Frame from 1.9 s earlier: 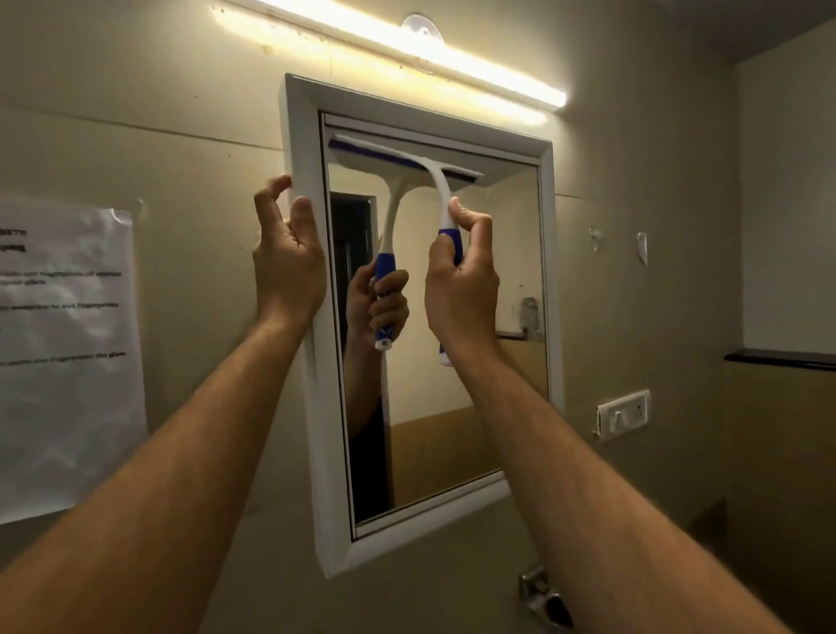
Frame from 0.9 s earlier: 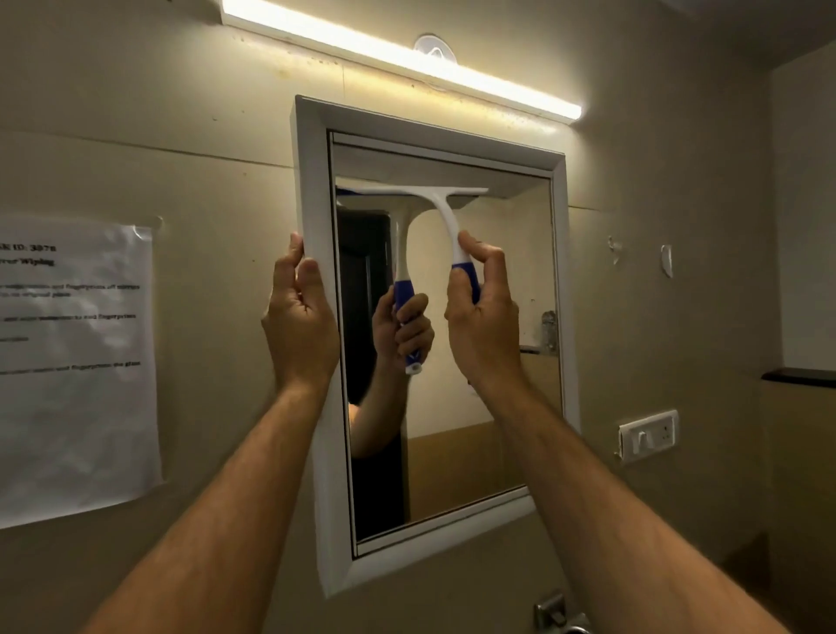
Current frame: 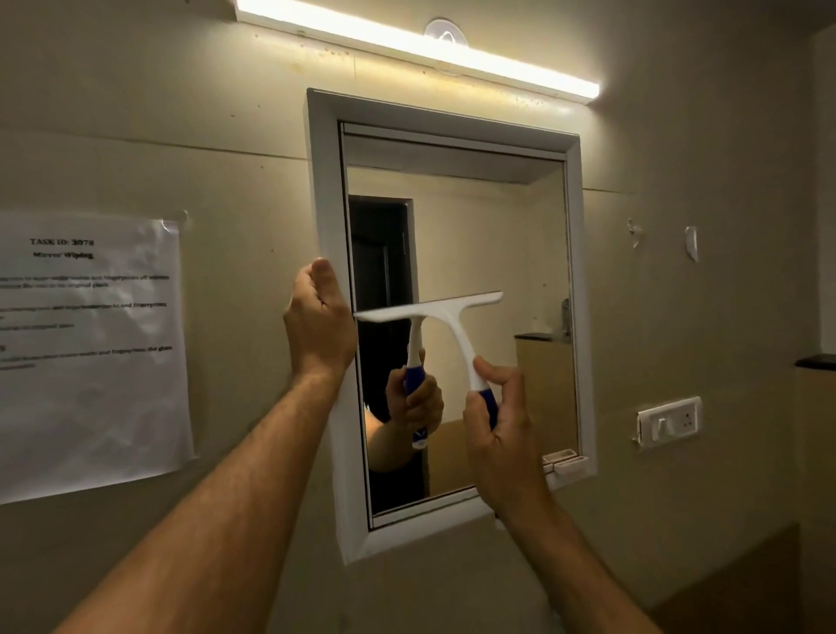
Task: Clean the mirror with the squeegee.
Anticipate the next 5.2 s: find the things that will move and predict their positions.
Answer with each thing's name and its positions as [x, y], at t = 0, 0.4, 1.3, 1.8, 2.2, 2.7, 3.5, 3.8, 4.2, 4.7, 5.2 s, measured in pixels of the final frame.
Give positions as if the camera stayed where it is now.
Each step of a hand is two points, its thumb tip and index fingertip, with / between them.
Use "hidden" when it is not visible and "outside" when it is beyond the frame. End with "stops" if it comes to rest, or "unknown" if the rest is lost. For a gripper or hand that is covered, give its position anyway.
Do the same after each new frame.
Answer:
white squeegee with blue handle: [469, 356] [471, 351] [469, 404] [474, 448] [469, 457] [463, 461] [473, 516] [470, 452] [471, 445] [489, 490] [502, 547]
left hand: [315, 261]/[327, 271] [311, 264]/[335, 284] [309, 290]/[337, 309] [310, 291]/[336, 314] [312, 294]/[336, 317] [317, 297]/[335, 316] [317, 339]/[337, 347] [314, 345]/[336, 363] [315, 344]/[336, 360] [320, 347]/[336, 368] [321, 348]/[335, 374]
right hand: [468, 390]/[473, 363] [471, 385]/[475, 360] [478, 441]/[475, 409] [490, 488]/[481, 455] [477, 497]/[470, 462] [477, 497]/[464, 463] [493, 565]/[484, 510] [491, 493]/[477, 451] [488, 482]/[476, 437] [508, 527]/[496, 486] [521, 585]/[508, 544]

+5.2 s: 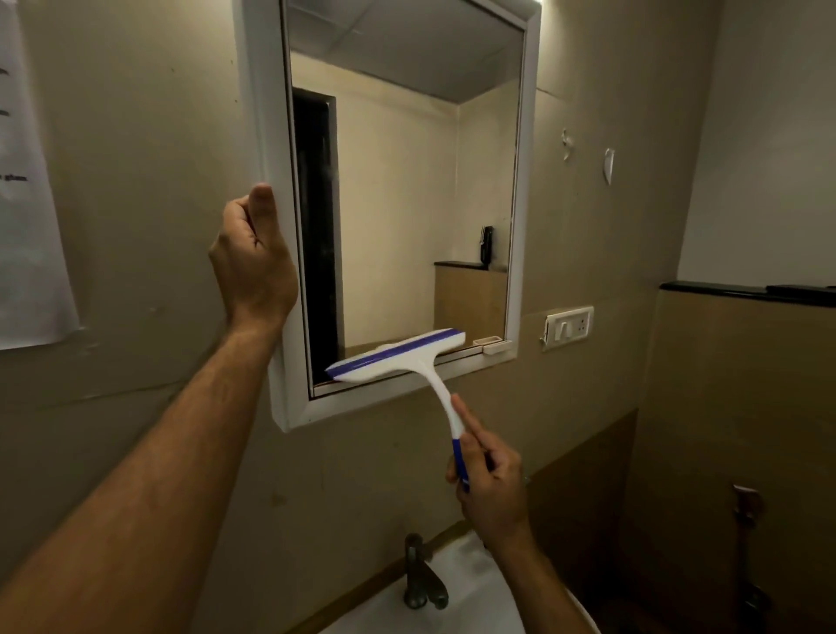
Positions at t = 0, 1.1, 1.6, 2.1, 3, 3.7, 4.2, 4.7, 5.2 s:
white squeegee with blue handle: [445, 400] [497, 330] [501, 311] [507, 262] [516, 162] [522, 65] [523, 76] [533, 120] [531, 198]
left hand: [254, 191]/[272, 226] [237, 113]/[258, 144] [246, 78]/[255, 116] [241, 4]/[244, 41] outside/[240, 21] outside/[240, 21] outside/[240, 20] outside/[237, 23] outside/[232, 20]
right hand: [461, 430]/[452, 396] [511, 357]/[505, 329] [514, 333]/[510, 310] [520, 285]/[514, 259] [525, 190]/[521, 175] [540, 97]/[530, 74] [544, 100]/[531, 83] [547, 151]/[528, 155] [547, 226]/[518, 238]

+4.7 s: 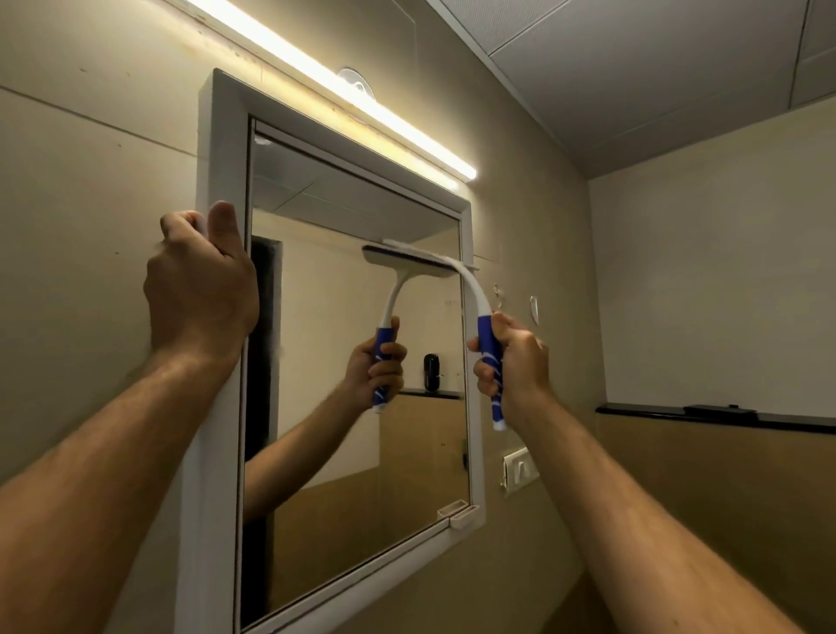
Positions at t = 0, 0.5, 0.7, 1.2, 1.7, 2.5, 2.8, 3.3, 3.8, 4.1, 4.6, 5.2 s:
white squeegee with blue handle: [479, 295] [485, 362] [491, 382] [472, 368] [472, 384] [472, 377] [471, 420] [470, 426] [468, 421] [478, 396] [476, 425] [474, 412]
left hand: [215, 199]/[197, 219] [212, 197]/[193, 216] [216, 199]/[196, 216] [339, 329]/[358, 385] [411, 410]/[442, 413] [218, 233]/[200, 249] [215, 252]/[197, 268] [212, 253]/[198, 271] [213, 257]/[196, 281] [215, 258]/[194, 273] [212, 261]/[193, 277] [213, 261]/[197, 281]
right hand: [495, 322]/[478, 324] [504, 389]/[477, 399] [514, 408]/[486, 410] [494, 397]/[466, 399] [491, 414]/[464, 415] [492, 404]/[465, 404] [489, 443]/[459, 474] [489, 441]/[463, 482] [484, 431]/[454, 476] [495, 404]/[465, 451] [495, 437]/[466, 481] [494, 417]/[466, 468]

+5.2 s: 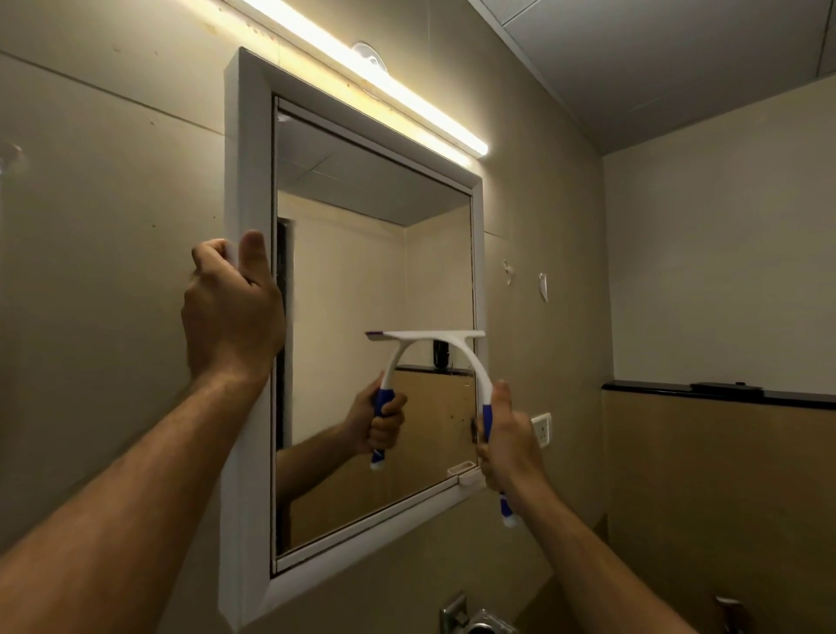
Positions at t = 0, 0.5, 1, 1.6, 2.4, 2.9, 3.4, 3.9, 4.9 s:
white squeegee with blue handle: [482, 376] [485, 423] [483, 469] [490, 504] [502, 466] [494, 386] [485, 376] [484, 224] [477, 297]
left hand: [244, 231]/[228, 251] [248, 244]/[221, 259] [251, 299]/[226, 317] [248, 303]/[228, 324] [249, 303]/[230, 324] [252, 245]/[236, 272] [255, 221]/[234, 249] [411, 277]/[427, 292] [420, 318]/[403, 330]
right hand: [501, 381]/[474, 427] [501, 432]/[478, 482] [501, 480]/[476, 530] [508, 506]/[488, 560] [520, 464]/[500, 517] [514, 387]/[487, 425] [504, 379]/[480, 417] [501, 230]/[469, 268] [494, 304]/[463, 340]

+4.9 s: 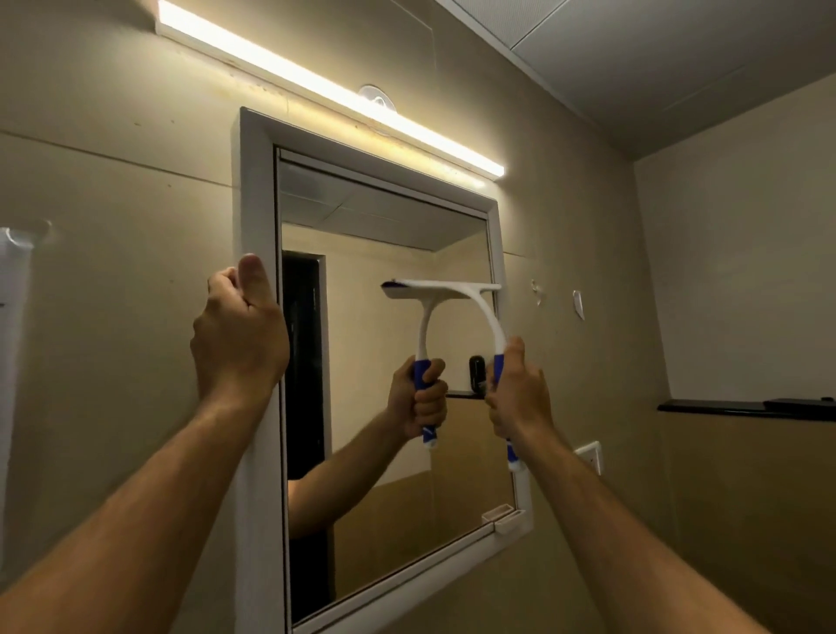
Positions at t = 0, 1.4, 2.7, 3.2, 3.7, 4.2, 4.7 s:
white squeegee with blue handle: [495, 327] [513, 460] [520, 557] [517, 514] [513, 466] [512, 477] [508, 498]
left hand: [433, 354]/[419, 366] [245, 330]/[244, 341] [245, 379]/[251, 391] [244, 392]/[248, 405] [243, 391]/[249, 402] [245, 389]/[247, 399] [242, 409]/[242, 409]
right hand: [514, 333]/[484, 374] [532, 471]/[506, 517] [541, 572]/[513, 618] [539, 525]/[509, 573] [535, 474]/[510, 520] [535, 488]/[506, 529] [532, 517]/[504, 556]

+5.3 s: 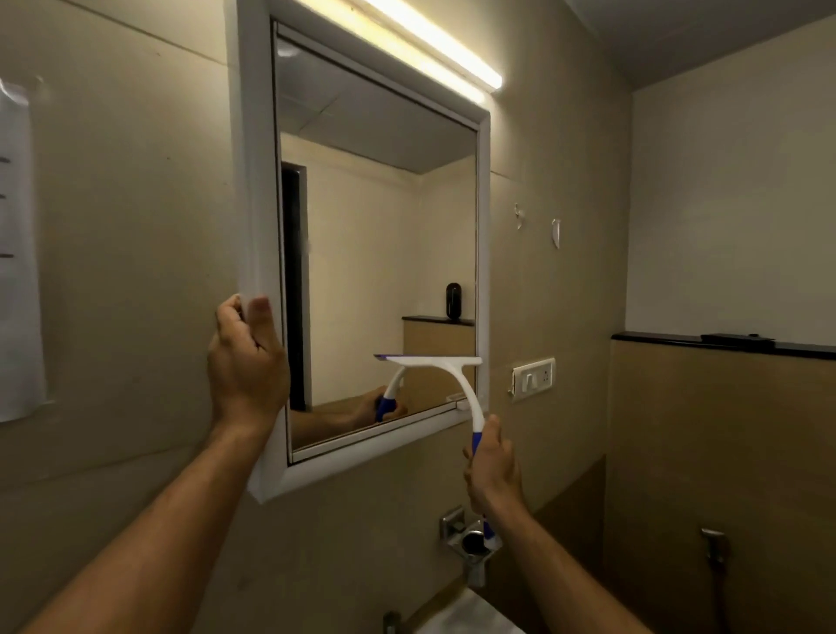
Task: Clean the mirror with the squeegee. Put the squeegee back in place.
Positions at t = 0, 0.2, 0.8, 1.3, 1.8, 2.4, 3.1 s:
white squeegee with blue handle: [473, 403] [477, 408] [462, 452] [371, 620] outside outside outside
left hand: [253, 298]/[250, 307] [256, 306]/[254, 314] [262, 323]/[238, 310] outside/[16, 623] unknown
right hand: [492, 414]/[464, 447] [496, 418]/[472, 451] [487, 452]/[464, 500] outside outside outside outside

